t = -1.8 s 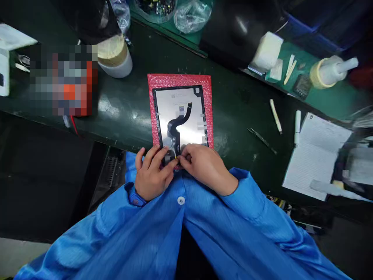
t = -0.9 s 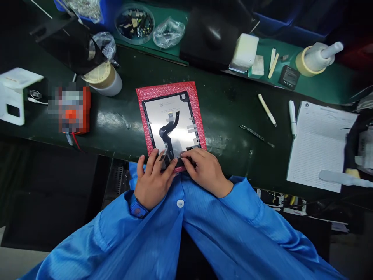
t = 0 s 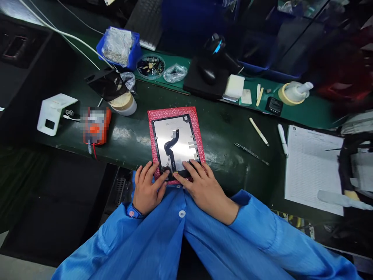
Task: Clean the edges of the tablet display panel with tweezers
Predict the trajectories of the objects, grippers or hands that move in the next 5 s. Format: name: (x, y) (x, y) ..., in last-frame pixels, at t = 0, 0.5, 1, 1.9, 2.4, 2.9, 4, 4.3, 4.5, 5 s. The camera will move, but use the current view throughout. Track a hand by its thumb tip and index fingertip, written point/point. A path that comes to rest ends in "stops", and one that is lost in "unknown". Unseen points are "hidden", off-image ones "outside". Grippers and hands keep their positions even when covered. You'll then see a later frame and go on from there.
curved black flex cable: (168, 148) (168, 148) (167, 148) (167, 142) (164, 144) (166, 144) (171, 152) (170, 153) (168, 151) (165, 155)
left hand: (164, 182)/(169, 172) (166, 168)/(160, 162) (166, 156)/(168, 154) (167, 141)/(171, 138) (169, 139)/(172, 138) (173, 137)/(172, 137) (167, 150)/(175, 144) (170, 153)/(170, 152) (172, 156)/(169, 161) (165, 159)/(165, 162)
right hand: (187, 184)/(174, 173) (182, 159)/(177, 151) (174, 144)/(174, 136) (181, 139)/(181, 127) (184, 138)/(182, 126) (186, 135)/(183, 126) (183, 142)/(184, 146) (182, 141)/(184, 147) (180, 139)/(183, 144) (173, 141)/(178, 147)

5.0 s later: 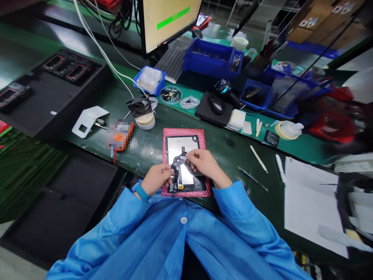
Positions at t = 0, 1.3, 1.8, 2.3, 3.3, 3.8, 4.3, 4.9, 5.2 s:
curved black flex cable: (175, 167) (174, 156) hidden hidden hidden (152, 153) stops
left hand: (176, 171)/(175, 173) (182, 158)/(181, 151) (181, 152)/(179, 158) (179, 152)/(178, 152) (162, 146)/(160, 144) (182, 153)/(181, 154) (181, 150)/(177, 154) (182, 152)/(180, 153) (181, 149)/(178, 152)
right hand: (184, 156)/(188, 162) (186, 152)/(185, 156) (183, 150)/(182, 150) (183, 152)/(183, 155) (189, 153)/(191, 156) (185, 152)/(189, 156) stops

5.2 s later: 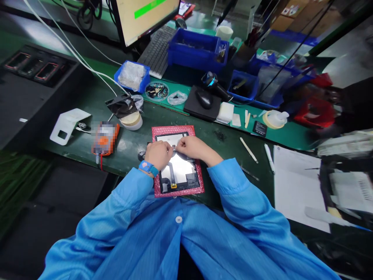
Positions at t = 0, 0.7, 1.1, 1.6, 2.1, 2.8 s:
left hand: (171, 148)/(169, 151) (171, 147)/(166, 147) (171, 147)/(165, 147) (168, 158)/(174, 148) (168, 158)/(174, 151) (171, 178)/(168, 159)
right hand: (176, 148)/(179, 151) (177, 148)/(179, 151) (176, 148)/(180, 151) (183, 155)/(175, 148) (182, 154)/(175, 148) (204, 171)/(197, 165)

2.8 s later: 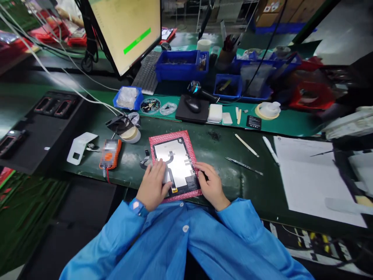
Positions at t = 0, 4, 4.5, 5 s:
tablet display panel with pink bubble wrap: (175, 166) (54, 137) (53, 137) (45, 135)
left hand: (170, 182)/(165, 165) (31, 143)/(38, 147) (27, 153)/(20, 152) (135, 172)/(137, 164)

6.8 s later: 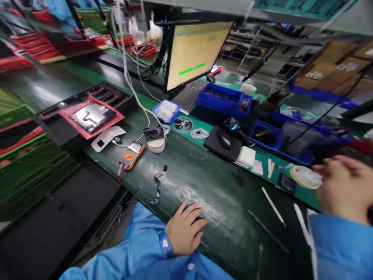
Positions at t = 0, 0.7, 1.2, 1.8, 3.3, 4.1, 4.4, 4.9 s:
curved black flex cable: (158, 181) (168, 189) (205, 219) (216, 241) (213, 237) (202, 193) (204, 172) (203, 160)
metal tweezers: (268, 231) (268, 231) (268, 231) (268, 231) (268, 231) (268, 231) (263, 222) (256, 215)
left hand: (203, 235)/(208, 221) (166, 193)/(163, 192) (202, 219)/(194, 217) (197, 216)/(203, 225) (199, 227)/(196, 225) (209, 200)/(197, 198) (211, 181)/(200, 173) (211, 164)/(203, 160)

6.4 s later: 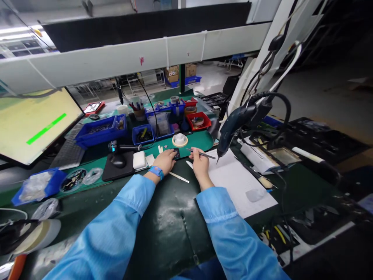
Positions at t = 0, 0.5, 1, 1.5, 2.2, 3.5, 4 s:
metal tweezers: (203, 154) (203, 154) (296, 214) (220, 174) (174, 136) (242, 214) (240, 216)
small translucent squeeze bottle with blue tip: (256, 194) (256, 194) (256, 194) (207, 178) (166, 137) stops
left hand: (174, 161)/(176, 152) (192, 171)/(193, 165) (218, 189)/(218, 177) (217, 214)/(219, 199) (214, 213)/(218, 195) (207, 158)/(202, 155) (204, 159)/(199, 156)
right hand: (195, 147)/(191, 148) (195, 150)/(191, 150) (280, 207)/(270, 198) (209, 173)/(207, 173) (170, 141)/(171, 139) (242, 216)/(237, 203) (241, 218)/(236, 201)

